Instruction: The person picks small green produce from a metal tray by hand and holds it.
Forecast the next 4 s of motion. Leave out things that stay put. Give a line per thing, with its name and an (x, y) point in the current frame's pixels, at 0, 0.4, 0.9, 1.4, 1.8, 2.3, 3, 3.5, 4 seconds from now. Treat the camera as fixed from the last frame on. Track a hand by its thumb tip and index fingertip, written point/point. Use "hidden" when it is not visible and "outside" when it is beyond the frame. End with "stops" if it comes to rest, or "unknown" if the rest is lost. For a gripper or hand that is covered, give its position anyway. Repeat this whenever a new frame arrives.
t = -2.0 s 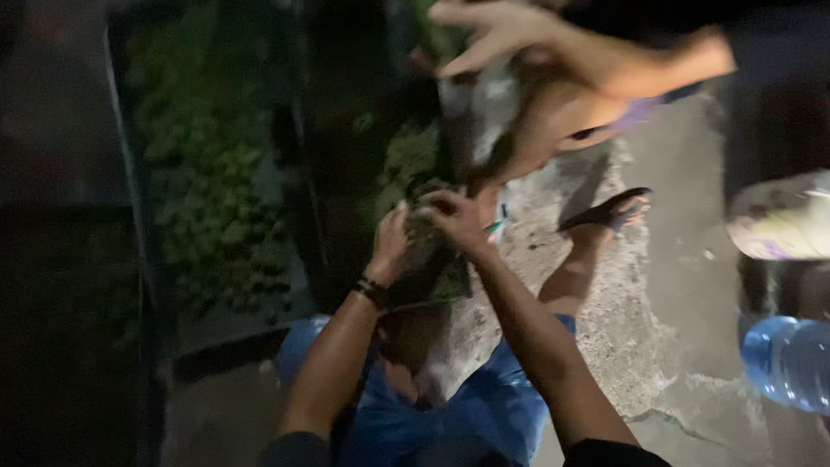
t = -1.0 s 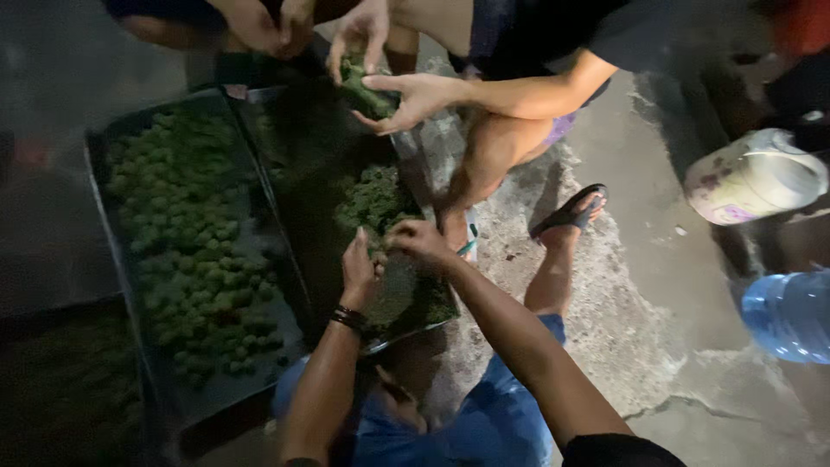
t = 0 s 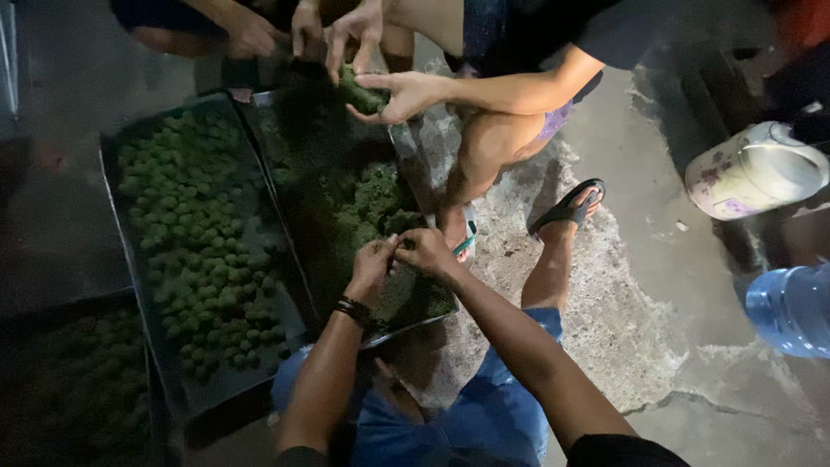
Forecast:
small green clump: (392, 253) (385, 263) (381, 262) (391, 258) (370, 290) (332, 304) (398, 263) (395, 267) (384, 240)
small green clump: (408, 260) (411, 264) hidden hidden hidden (446, 337) hidden hidden (427, 253)
left hand: (394, 236)/(396, 250) (380, 245)/(388, 245) (374, 241)/(386, 250) (375, 235)/(386, 254) (362, 268)/(373, 271) (313, 291)/(331, 293) (385, 245)/(397, 253) (389, 248)/(393, 263) (376, 223)/(386, 233)
right hand: (396, 253)/(399, 242) (405, 247)/(405, 244) (421, 240)/(422, 261) (423, 242)/(423, 266) (403, 263)/(400, 281) (446, 317)/(435, 323) (407, 265)/(404, 247) (400, 270)/(401, 261) (428, 230)/(422, 232)

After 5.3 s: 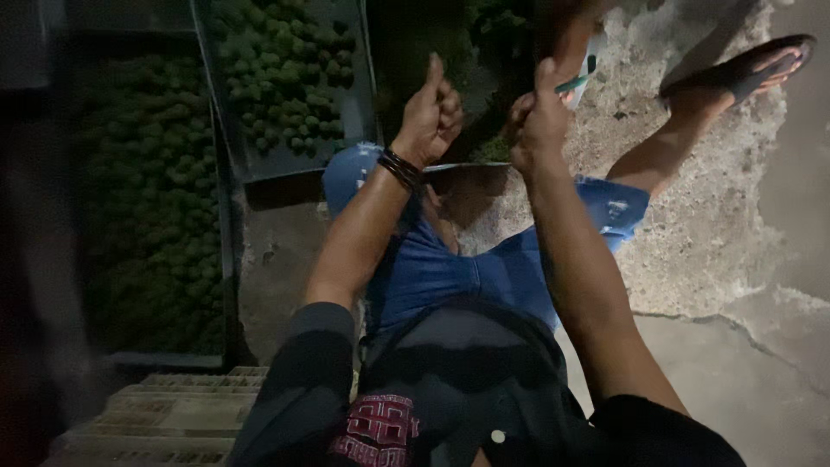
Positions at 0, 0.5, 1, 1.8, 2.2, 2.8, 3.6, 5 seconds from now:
small green clump: (442, 104) (444, 98) (446, 110) (460, 103) (457, 109) (458, 106) (447, 110) (364, 100)
small green clump: (517, 123) (530, 125) (511, 125) (514, 129) (505, 135) (503, 139) (506, 135) hidden
left hand: (437, 63)/(446, 91) (440, 67)/(449, 84) (438, 71)/(451, 91) (448, 77)/(461, 91) (449, 74)/(458, 92) (444, 80)/(461, 84) (441, 73)/(451, 100) (324, 79)/(353, 93)
right hand: (550, 68)/(535, 106) (555, 82)/(532, 113) (525, 90)/(512, 102) (538, 94)/(517, 120) (516, 108)/(507, 112) (512, 113)/(500, 117) (527, 103)/(504, 122) (422, 94)/(434, 113)

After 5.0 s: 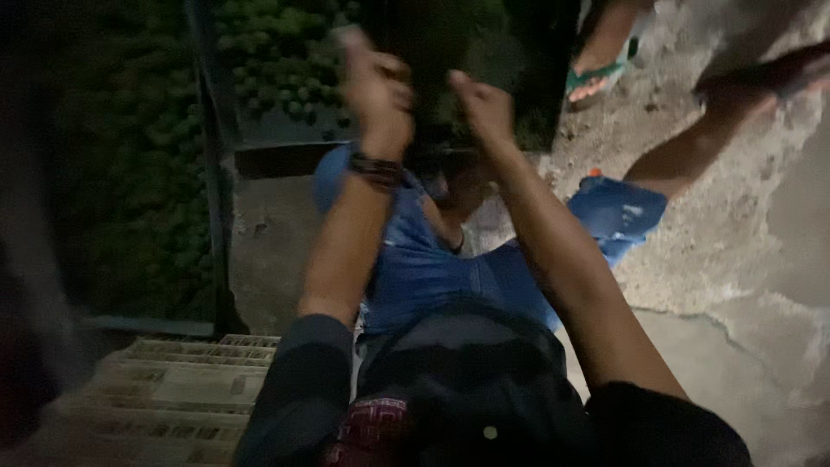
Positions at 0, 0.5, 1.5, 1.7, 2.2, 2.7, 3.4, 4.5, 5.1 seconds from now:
small green clump: hidden hidden hidden (529, 114) (503, 112) (500, 119) (483, 122) (490, 131) (497, 130)
left hand: (353, 50)/(381, 70) (372, 52)/(357, 24) (476, 106)/(466, 77) (475, 90)/(468, 70) (494, 85)/(502, 90) (491, 85)/(492, 99) (485, 74)/(484, 112) (484, 78)/(489, 121) (501, 75)/(496, 115)
right hand: (453, 78)/(461, 100) (472, 118)/(477, 115) (528, 113)/(532, 121) (532, 96)/(533, 86) (490, 121)/(500, 92) (514, 106)/(510, 102) (527, 94)/(514, 118) (565, 111)/(538, 139) (561, 105)/(538, 135)

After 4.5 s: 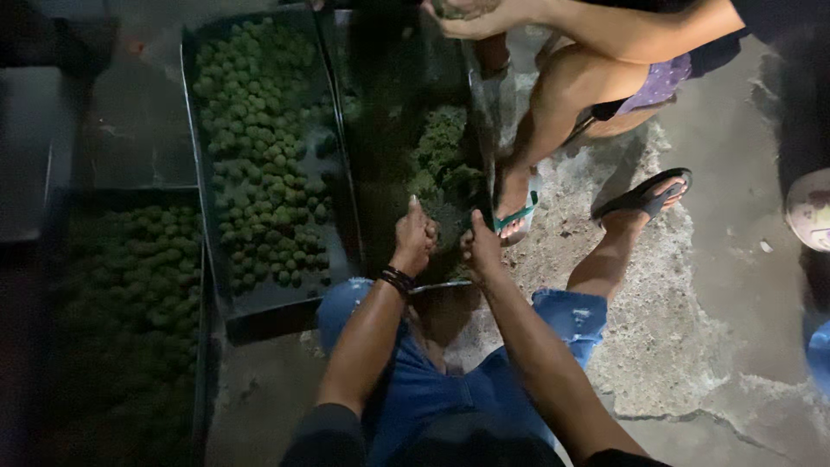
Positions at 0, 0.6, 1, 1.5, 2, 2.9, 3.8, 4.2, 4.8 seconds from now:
small green clump: (428, 233) (433, 232) (436, 230) (449, 222) (447, 233) (430, 242) (438, 222) (338, 230) hidden
left hand: (413, 199)/(425, 226) (424, 195)/(429, 222) (429, 196)/(435, 220) (437, 201)/(445, 209) (429, 198)/(440, 214) (421, 210)/(426, 233) (413, 208)/(421, 204) (323, 220)/(338, 219) unknown
right hand: (480, 212)/(469, 236) (476, 209)/(469, 234) (489, 202)/(486, 226) (484, 209)/(476, 219) (474, 219)/(464, 223) (476, 220)/(467, 244) (463, 204)/(447, 206) (394, 219)/(399, 221) (451, 238)/(459, 235)

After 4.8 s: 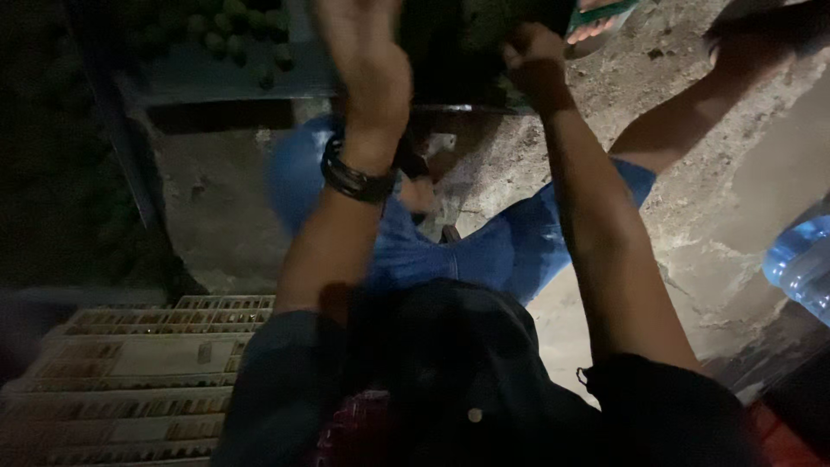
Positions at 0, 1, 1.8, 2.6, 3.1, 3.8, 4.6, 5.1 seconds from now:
small green clump: hidden hidden (545, 62) (542, 59) (518, 49) (543, 53) (526, 64) (519, 77)
right hand: (505, 40)/(518, 39) (538, 50)/(541, 44) (546, 54)/(543, 38) (580, 51)/(576, 44) (596, 32)/(573, 68) (538, 67)/(552, 47) (648, 47)/(600, 90) (622, 86)/(586, 98)

